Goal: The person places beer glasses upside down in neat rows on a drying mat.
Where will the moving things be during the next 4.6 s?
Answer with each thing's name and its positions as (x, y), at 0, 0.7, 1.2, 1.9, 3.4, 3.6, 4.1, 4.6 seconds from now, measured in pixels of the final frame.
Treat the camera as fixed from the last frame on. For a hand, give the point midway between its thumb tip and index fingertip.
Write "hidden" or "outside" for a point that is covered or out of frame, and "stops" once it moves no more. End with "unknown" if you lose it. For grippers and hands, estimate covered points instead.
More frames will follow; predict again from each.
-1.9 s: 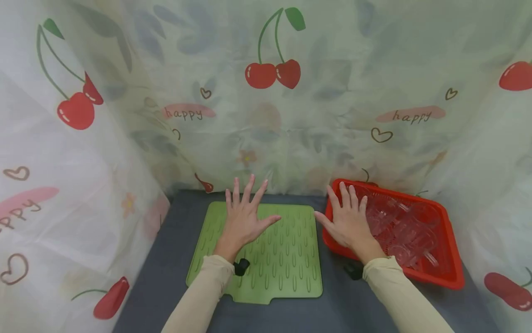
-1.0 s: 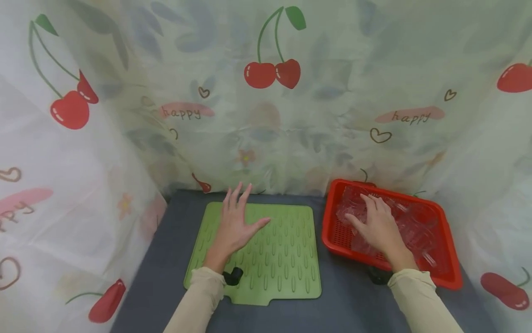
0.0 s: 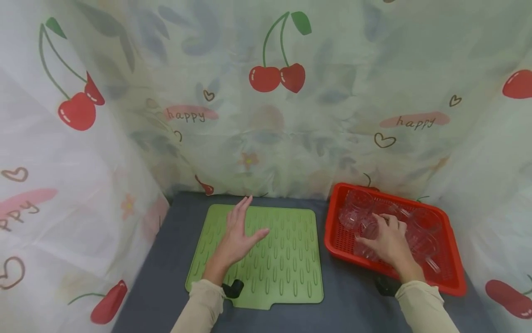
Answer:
clear glass beer mug: (371, 239) (372, 237) (370, 237) (366, 228) (319, 220) (311, 221) (298, 226) (291, 228)
left hand: (260, 211) (259, 214) (259, 216) (260, 215) (282, 221) (283, 222) stops
right hand: (361, 226) (363, 231) (366, 227) (366, 217) (330, 210) (323, 211) (311, 214) (304, 217)

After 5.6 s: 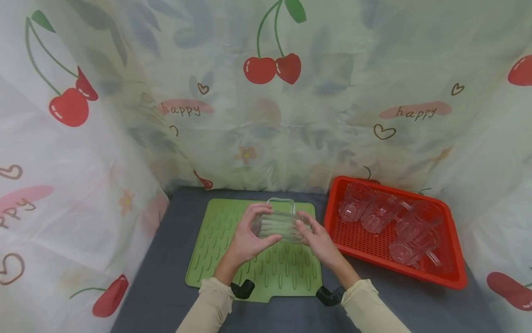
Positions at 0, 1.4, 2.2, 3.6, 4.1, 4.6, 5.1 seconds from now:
clear glass beer mug: (279, 225) (249, 210) (231, 209) (228, 206) stops
left hand: (276, 222) (250, 203) (240, 200) (238, 197) (240, 197) (239, 196) (235, 197)
right hand: (295, 214) (317, 215) (329, 214) (336, 217) (336, 216) (338, 212) (344, 207)

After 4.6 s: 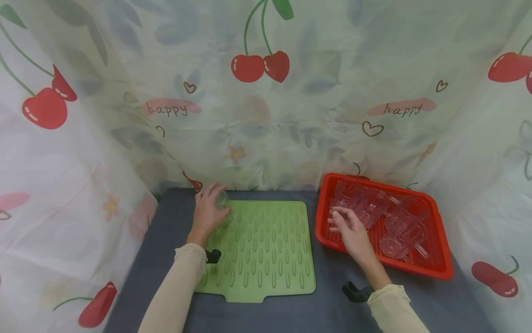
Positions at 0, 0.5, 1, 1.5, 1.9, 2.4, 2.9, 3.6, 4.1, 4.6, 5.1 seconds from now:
left hand: (230, 196) (226, 197) (228, 203) (232, 211) (234, 213) (241, 217) (244, 218) (243, 220) stops
right hand: (330, 210) (336, 204) (335, 197) (336, 192) (338, 187) (338, 183) (337, 185) (340, 186) (340, 187) (339, 182) (335, 182)

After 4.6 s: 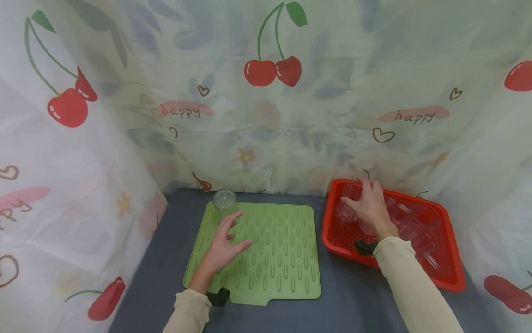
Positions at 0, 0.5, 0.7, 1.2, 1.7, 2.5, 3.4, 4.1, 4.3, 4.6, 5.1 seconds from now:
clear glass beer mug: (349, 203) (348, 202) (348, 202) (350, 200) (342, 198) (318, 209) (292, 226) (279, 229) (278, 232) stops
left hand: (248, 224) (249, 224) (249, 224) (248, 223) (247, 221) (251, 218) (259, 213) (263, 216) (264, 216) (264, 217) (266, 222)
right hand: (348, 187) (343, 187) (344, 188) (349, 186) (346, 182) (329, 196) (308, 213) (299, 219) (297, 222) stops

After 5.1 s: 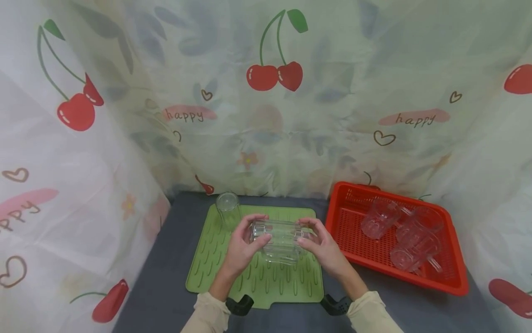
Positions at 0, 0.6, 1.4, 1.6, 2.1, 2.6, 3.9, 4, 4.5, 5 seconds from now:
clear glass beer mug: (280, 237) (280, 235) (271, 221) (270, 220) (270, 221) (267, 214) stops
left hand: (268, 224) (269, 221) (271, 210) (272, 208) (275, 207) (275, 203) (277, 201) (278, 201) (276, 201) (274, 196)
right hand: (297, 227) (303, 227) (316, 227) (318, 227) (322, 228) (322, 228) (320, 231) (321, 232) (320, 233) (326, 228)

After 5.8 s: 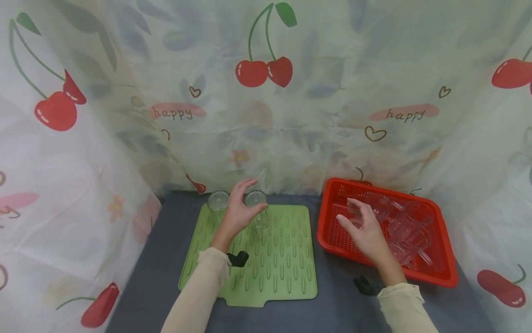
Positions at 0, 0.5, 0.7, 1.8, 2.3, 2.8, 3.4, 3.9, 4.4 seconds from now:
clear glass beer mug: (377, 209) (377, 209) (377, 209) (377, 209) (377, 209) (368, 216) (364, 216) (361, 216) (357, 213)
left hand: (263, 191) (262, 197) (263, 199) (260, 216) (256, 219) (250, 220) stops
right hand: (340, 207) (352, 198) (356, 195) (368, 186) (364, 191) (363, 198) (363, 201) (361, 201) (360, 198)

